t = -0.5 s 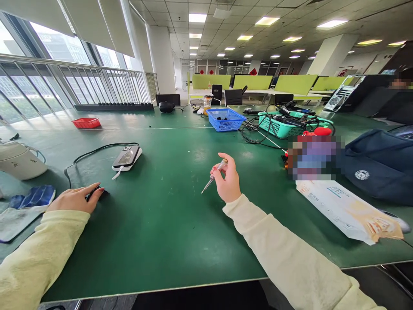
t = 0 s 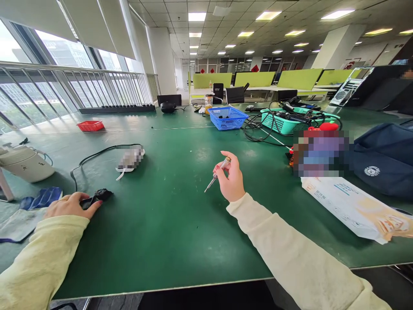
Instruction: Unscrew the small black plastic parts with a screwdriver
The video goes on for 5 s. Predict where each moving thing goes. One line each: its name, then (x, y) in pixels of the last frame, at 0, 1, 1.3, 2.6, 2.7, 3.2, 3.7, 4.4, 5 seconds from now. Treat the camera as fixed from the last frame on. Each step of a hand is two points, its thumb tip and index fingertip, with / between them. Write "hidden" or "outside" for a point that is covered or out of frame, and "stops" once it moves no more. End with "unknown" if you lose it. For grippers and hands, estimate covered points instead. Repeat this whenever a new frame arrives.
clear-handled screwdriver: (218, 173) (218, 174) (218, 174) (218, 174) (219, 173) (223, 170) (225, 174) (227, 202) (222, 226)
black plastic mount block: (103, 194) (103, 193) (104, 193) (137, 189) (140, 188) (207, 195) stops
left hand: (98, 197)/(86, 197) (96, 189)/(109, 185) (96, 190)/(110, 186) unknown
right hand: (216, 166)/(220, 154) (216, 166)/(220, 154) (216, 165)/(221, 154) (216, 165)/(221, 154) (216, 165)/(222, 154) (221, 162)/(226, 152) (218, 163)/(228, 165) (210, 210)/(222, 207) (205, 253)/(223, 228)

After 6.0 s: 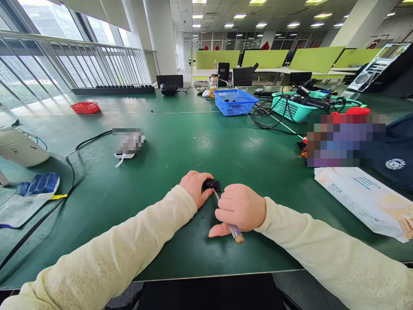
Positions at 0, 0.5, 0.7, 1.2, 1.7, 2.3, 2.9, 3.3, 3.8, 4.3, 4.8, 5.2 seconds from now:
clear-handled screwdriver: (228, 217) (223, 219) (220, 219) (244, 177) (239, 171) (239, 168) (238, 167) (240, 168) (237, 169) (238, 167) (233, 161) (231, 164)
right hand: (207, 237)/(227, 217) (206, 238)/(223, 216) (206, 244)/(222, 218) (243, 165)/(237, 185) (238, 154)/(235, 174) (237, 148)/(236, 170) (237, 147)/(235, 168) (234, 150)/(235, 171) (237, 149)/(235, 164) (237, 147)/(234, 168) (232, 154)/(232, 157) (232, 155)/(237, 148)

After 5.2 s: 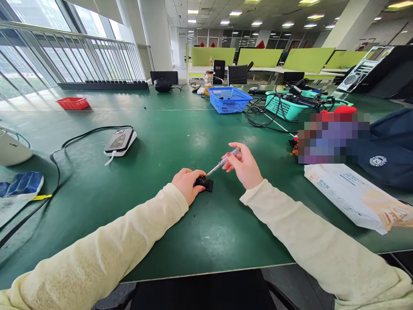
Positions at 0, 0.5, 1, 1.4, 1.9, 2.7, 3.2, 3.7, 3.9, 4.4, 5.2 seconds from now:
clear-handled screwdriver: (224, 161) (223, 160) (223, 161) (224, 161) (224, 164) (224, 167) (223, 173) (224, 164) (220, 167) (222, 169) (214, 176)
small black pronged plastic clip: hidden hidden hidden hidden hidden (205, 188) (212, 201) stops
right hand: (224, 152)/(230, 145) (228, 152)/(230, 150) (230, 155)/(230, 148) (229, 153)/(230, 150) (229, 157)/(230, 152) (229, 153)/(229, 148) (225, 156)/(224, 150) (229, 160)/(227, 151) (218, 166)/(217, 157) (224, 166)/(220, 156) (208, 180)/(208, 173)

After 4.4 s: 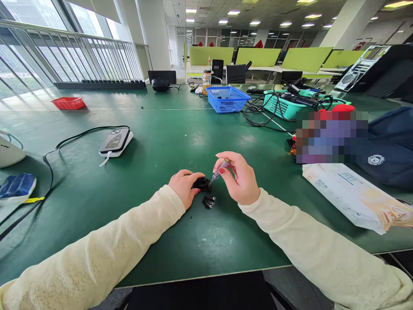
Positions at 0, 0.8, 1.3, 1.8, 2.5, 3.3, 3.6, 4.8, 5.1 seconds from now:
clear-handled screwdriver: (219, 171) (211, 178) (220, 169) (216, 169) (226, 168) stops
black plastic mount block: (202, 183) (200, 184) (203, 183) (202, 182) (202, 182) (201, 181) (192, 186) (86, 180) (86, 180)
small black pronged plastic clip: (208, 201) (208, 201) (208, 201) (208, 201) (208, 201) (208, 191) (195, 194) (48, 172) (57, 182)
left hand: (196, 189)/(204, 177) (198, 190)/(202, 175) (200, 190)/(202, 176) (198, 186)/(203, 174) (189, 185)/(191, 178) (207, 196)/(209, 188) (193, 196)/(195, 190) (49, 166)/(58, 169) (68, 173)/(62, 170)
right hand: (221, 168)/(217, 158) (205, 182)/(205, 175) (223, 167)/(218, 155) (211, 170)/(208, 162) (227, 163)/(226, 154) (230, 162)/(229, 152) (233, 158)/(234, 149) stops

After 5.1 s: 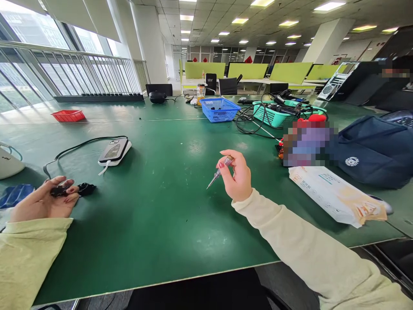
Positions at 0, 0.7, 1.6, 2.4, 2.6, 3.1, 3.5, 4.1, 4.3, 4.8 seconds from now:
small black pronged plastic clip: (59, 191) (67, 185) hidden hidden hidden hidden hidden (85, 184) (88, 187) hidden
left hand: (70, 182)/(64, 179) (82, 182)/(75, 175) (80, 184)/(80, 182) (76, 185)/(83, 182) (75, 187)/(87, 183) (82, 186)/(85, 176) (80, 198)/(64, 203) (79, 190)/(79, 182) (83, 193)/(87, 179) (82, 191)/(83, 181)
right hand: (221, 163)/(220, 155) (219, 165)/(218, 157) (217, 167)/(216, 159) (217, 168)/(215, 160) stops

